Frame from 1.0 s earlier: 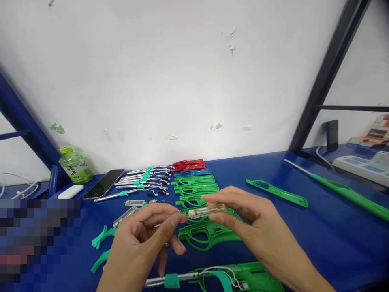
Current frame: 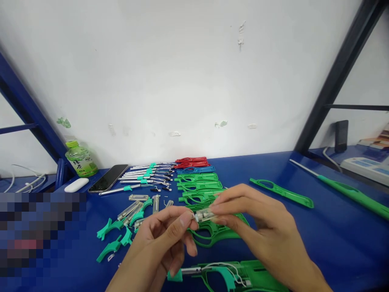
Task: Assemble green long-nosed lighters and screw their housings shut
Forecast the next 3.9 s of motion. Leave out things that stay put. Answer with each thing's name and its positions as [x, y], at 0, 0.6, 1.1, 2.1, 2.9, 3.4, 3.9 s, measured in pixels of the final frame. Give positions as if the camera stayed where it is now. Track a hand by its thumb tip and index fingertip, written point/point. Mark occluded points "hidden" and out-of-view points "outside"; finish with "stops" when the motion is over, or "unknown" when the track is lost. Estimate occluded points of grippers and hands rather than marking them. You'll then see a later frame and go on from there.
clear plastic gas tank: [207, 214] [206, 214] [203, 216] [253, 214] [256, 270] [253, 267] [258, 266]
green lighter body with metal barrel: [222, 274] [222, 274] [222, 274] [222, 274] [226, 276] [227, 271] [233, 276]
left hand: [198, 209]/[196, 224] [197, 208]/[194, 235] [195, 213]/[190, 233] [217, 230]/[214, 256] [200, 261]/[213, 283] [203, 262]/[210, 281] [214, 252]/[226, 261]
right hand: [213, 213]/[211, 217] [217, 211]/[215, 219] [214, 216]/[210, 224] [248, 233]/[237, 219] [250, 257]/[235, 262] [248, 254]/[235, 260] [246, 253]/[238, 256]

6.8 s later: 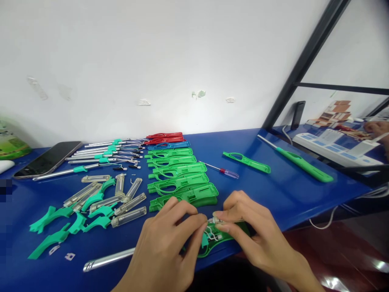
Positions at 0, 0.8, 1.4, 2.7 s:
left hand: [198, 219]/[208, 226] [200, 221]/[211, 227] [201, 222]/[210, 226] [181, 235]/[193, 228]

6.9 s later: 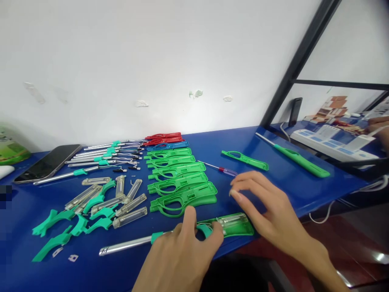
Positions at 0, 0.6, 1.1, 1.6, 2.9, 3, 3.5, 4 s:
green lighter body with metal barrel: hidden hidden [205, 233] [203, 233] [205, 235] [206, 236] [212, 234] [216, 233]
green housing cover half: [245, 160] [249, 159] [241, 207] [218, 225] [220, 229] [221, 230] [225, 231] [227, 233]
right hand: [236, 194]/[233, 198] [255, 167]/[256, 161] [261, 180]/[254, 191] [234, 228]/[226, 209] [231, 232]/[218, 213] [231, 231]/[218, 213] [213, 251]/[209, 225] [213, 252]/[209, 218]

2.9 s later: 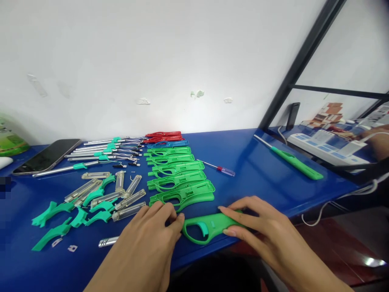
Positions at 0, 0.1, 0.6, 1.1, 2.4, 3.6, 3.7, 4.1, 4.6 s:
green lighter body with metal barrel: [202, 230] [203, 230] [209, 228] [212, 227] [206, 235] [183, 225] [183, 225] [180, 221] [180, 222]
green housing cover half: [217, 224] [217, 225] [222, 226] [224, 227] [217, 233] [195, 225] [194, 224] [191, 220] [196, 219]
left hand: [163, 234]/[184, 223] [164, 236]/[185, 222] [173, 231]/[192, 219] [164, 219]/[187, 206] [170, 235]/[181, 234] unknown
right hand: [228, 227]/[215, 209] [227, 226]/[216, 209] [209, 245]/[207, 221] [209, 246]/[207, 213] [211, 243]/[200, 217] [218, 219]/[211, 212] [218, 218]/[211, 211] [218, 214]/[210, 205] [249, 178]/[243, 170]

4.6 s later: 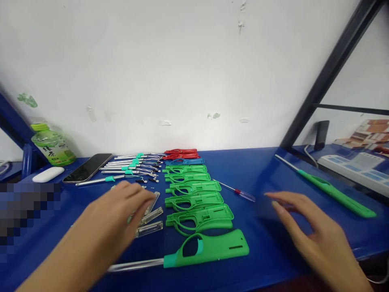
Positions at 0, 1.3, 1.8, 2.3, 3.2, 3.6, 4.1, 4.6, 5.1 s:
screwdriver with red and clear handle: [235, 191] [310, 203] [261, 211] [265, 207] [268, 220] [269, 225] [270, 213] [283, 212] [280, 212]
left hand: [151, 200]/[156, 204] [198, 212]/[203, 216] [213, 233]/[220, 231] [214, 234]/[225, 230] [219, 237]/[224, 229] [218, 239]/[227, 241] unknown
right hand: [273, 207]/[266, 196] [332, 180]/[322, 174] [267, 189]/[263, 183] [277, 181]/[270, 168] [281, 200]/[272, 191] [280, 209]/[269, 207] [267, 201]/[256, 183] [279, 211]/[254, 189] [276, 210]/[248, 192]

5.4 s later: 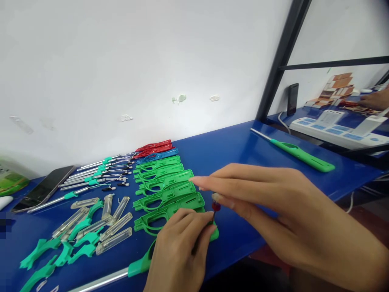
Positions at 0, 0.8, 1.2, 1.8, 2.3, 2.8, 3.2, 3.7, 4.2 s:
screwdriver with red and clear handle: [215, 209] [206, 214] [201, 217] [204, 216] [204, 223] [206, 216] [214, 208] [206, 213] [212, 219]
left hand: [209, 224]/[217, 219] [193, 247]/[203, 228] stops
right hand: [222, 200]/[190, 196] [192, 207]/[181, 203] [199, 218]/[185, 212] [210, 197]/[183, 193] [216, 211]/[187, 221] [214, 200]/[192, 207] [197, 217]/[200, 219] [177, 224]/[207, 217] [184, 261]/[196, 243]

